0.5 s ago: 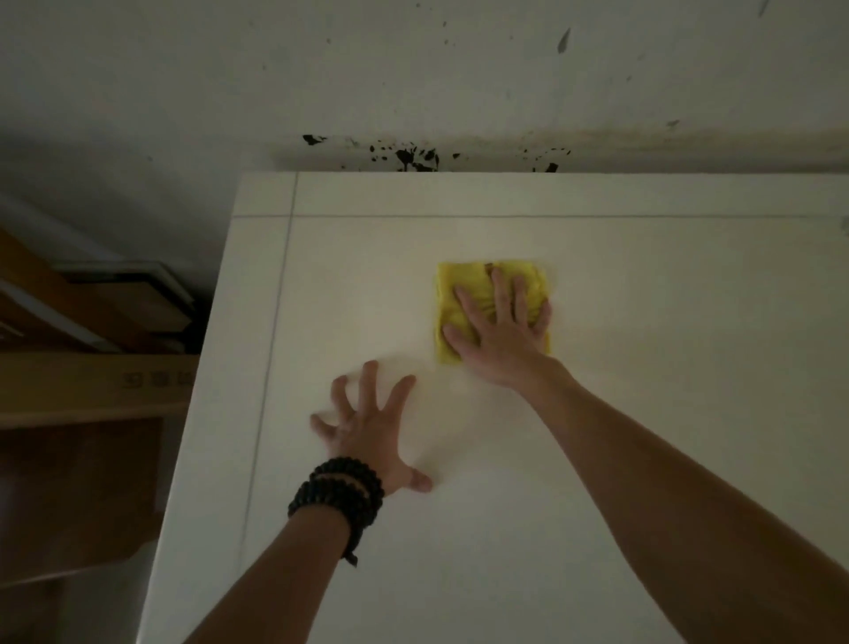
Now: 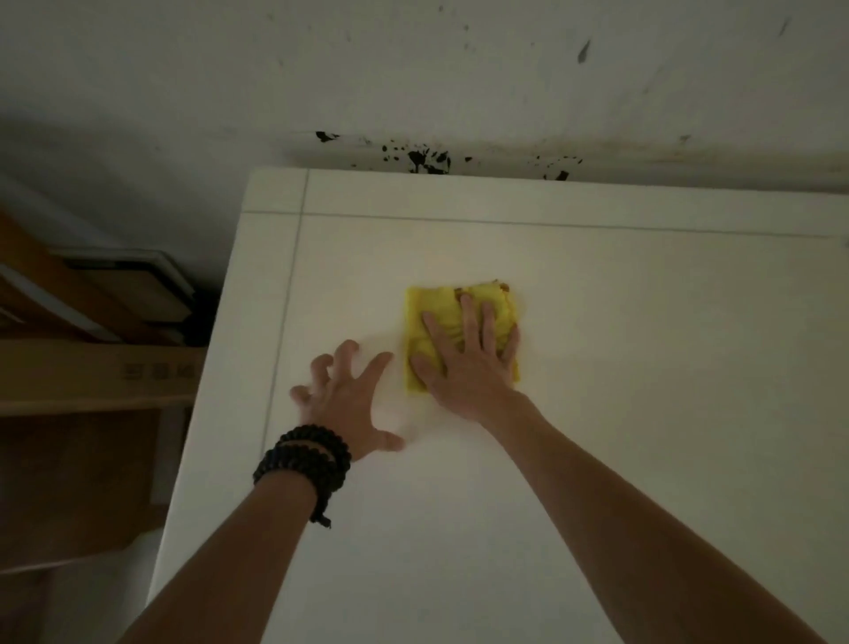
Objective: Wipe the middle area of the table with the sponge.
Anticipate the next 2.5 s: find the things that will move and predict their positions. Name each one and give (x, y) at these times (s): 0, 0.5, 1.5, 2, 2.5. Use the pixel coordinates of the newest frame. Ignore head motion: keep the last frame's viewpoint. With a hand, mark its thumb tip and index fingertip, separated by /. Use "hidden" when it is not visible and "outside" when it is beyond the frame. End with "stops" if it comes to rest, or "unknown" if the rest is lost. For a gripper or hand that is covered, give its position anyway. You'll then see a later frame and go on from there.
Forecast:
yellow sponge cloth: (462, 336) (364, 303) (348, 368) (317, 598) outside
left hand: (405, 445)/(384, 353) (317, 404)/(275, 315) (261, 560)/(240, 430) outside/(200, 632) outside
right hand: (414, 358)/(427, 311) (316, 323)/(328, 279) (298, 395)/(313, 343) (252, 631)/(288, 548) outside

